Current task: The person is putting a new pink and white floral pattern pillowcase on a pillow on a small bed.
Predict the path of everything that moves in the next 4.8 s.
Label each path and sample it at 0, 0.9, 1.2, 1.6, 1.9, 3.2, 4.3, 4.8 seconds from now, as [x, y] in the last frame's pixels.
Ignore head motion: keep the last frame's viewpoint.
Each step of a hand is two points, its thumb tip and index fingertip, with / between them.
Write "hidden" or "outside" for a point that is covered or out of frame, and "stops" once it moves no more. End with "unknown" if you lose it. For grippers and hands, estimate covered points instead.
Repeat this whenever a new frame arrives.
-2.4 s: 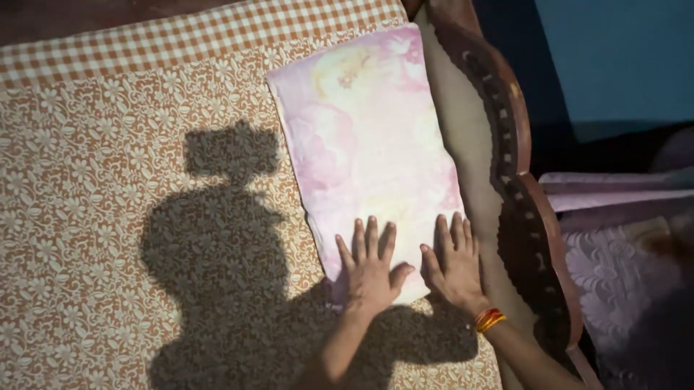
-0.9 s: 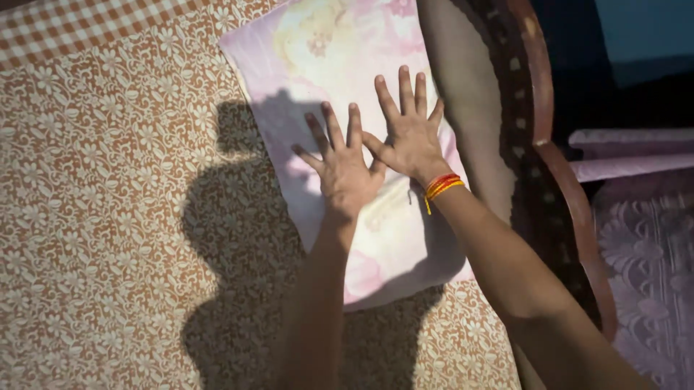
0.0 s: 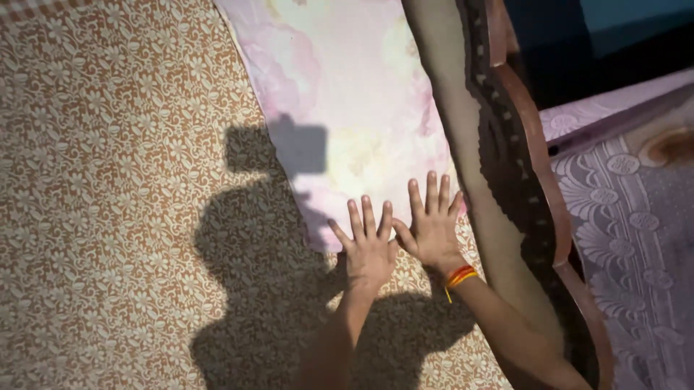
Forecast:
pink and white floral pillow: [345, 92] [336, 102] [344, 66] [329, 83] [330, 88] [347, 92] stops
left hand: [397, 240]/[386, 201] [327, 178]/[306, 161] [301, 144]/[276, 129] [318, 173]/[292, 158] [315, 178]/[293, 165] [335, 208]/[292, 176] [335, 158]/[296, 123] [320, 36]/[289, 9]
right hand: [393, 224]/[414, 180] [401, 149]/[444, 131] [422, 96]/[450, 87] [406, 134]/[434, 112] [412, 149]/[436, 124] [435, 172]/[455, 168] [405, 159]/[422, 121] unknown

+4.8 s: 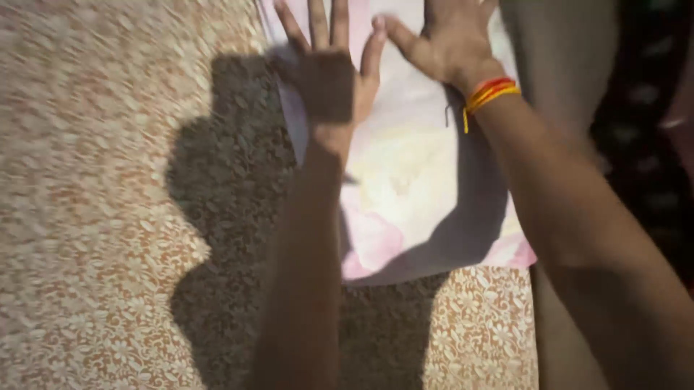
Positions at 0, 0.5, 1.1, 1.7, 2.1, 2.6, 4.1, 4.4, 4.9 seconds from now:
left hand: [379, 31]/outside [385, 77]/[329, 31] [413, 201]/[372, 150] [415, 272]/[369, 229] [389, 318]/[332, 281] [411, 308]/[379, 260] outside outside outside

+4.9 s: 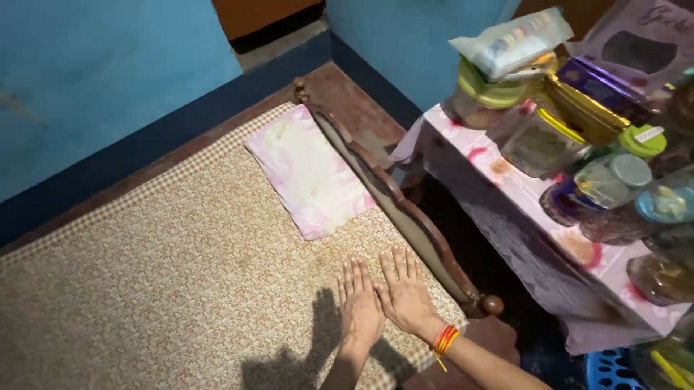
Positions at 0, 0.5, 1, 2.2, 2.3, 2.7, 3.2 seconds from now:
left hand: [375, 284]/[358, 258] [382, 318]/[371, 285] [393, 371]/[387, 330] outside outside outside outside
right hand: [378, 285]/[384, 252] [385, 320]/[400, 286] [397, 374]/[419, 340] outside outside outside outside

